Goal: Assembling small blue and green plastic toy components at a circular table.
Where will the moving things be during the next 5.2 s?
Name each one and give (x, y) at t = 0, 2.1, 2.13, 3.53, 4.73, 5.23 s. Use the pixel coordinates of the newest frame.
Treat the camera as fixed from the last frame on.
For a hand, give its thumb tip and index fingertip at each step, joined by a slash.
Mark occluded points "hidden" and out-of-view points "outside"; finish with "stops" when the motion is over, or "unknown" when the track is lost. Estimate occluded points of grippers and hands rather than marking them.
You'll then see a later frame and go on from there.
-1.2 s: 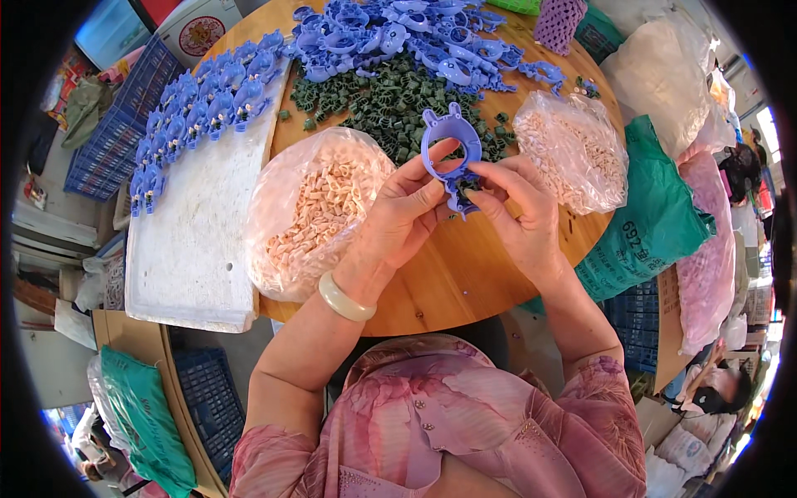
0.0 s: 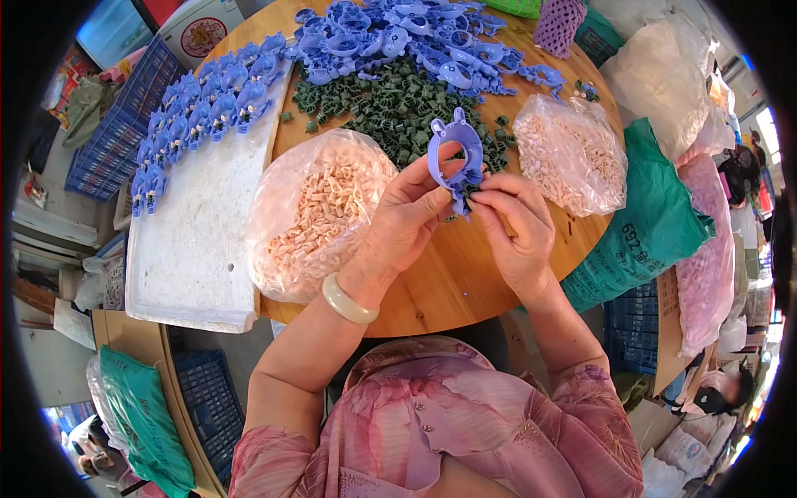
left hand: (448, 188)/(452, 145) (431, 163)/(446, 157) (437, 163)/(451, 159) (463, 216)/(460, 160) (458, 210)/(464, 158) (456, 211)/(454, 156)
right hand: (475, 204)/(481, 194) (352, 181)/(347, 175) (356, 179)/(352, 172) (476, 206)/(478, 202) (593, 148)/(587, 137) (505, 185)/(499, 175)

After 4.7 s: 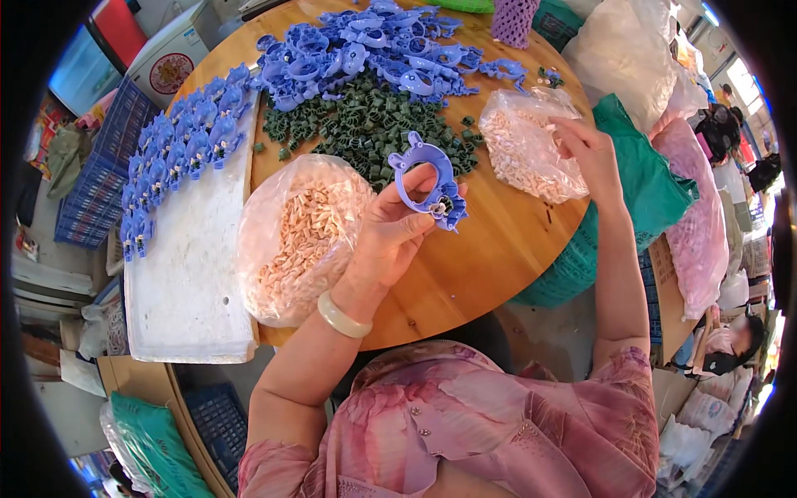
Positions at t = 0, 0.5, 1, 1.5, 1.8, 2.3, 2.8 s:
small peach plastic piece: hidden (461, 181) (458, 182) hidden hidden hidden (448, 193)
right hand: (561, 134)/(553, 124) (474, 187)/(467, 178) (476, 187)/(469, 184) (487, 206)/(462, 188) (466, 213)/(450, 199) (464, 205)/(454, 192) (466, 199)/(463, 189)

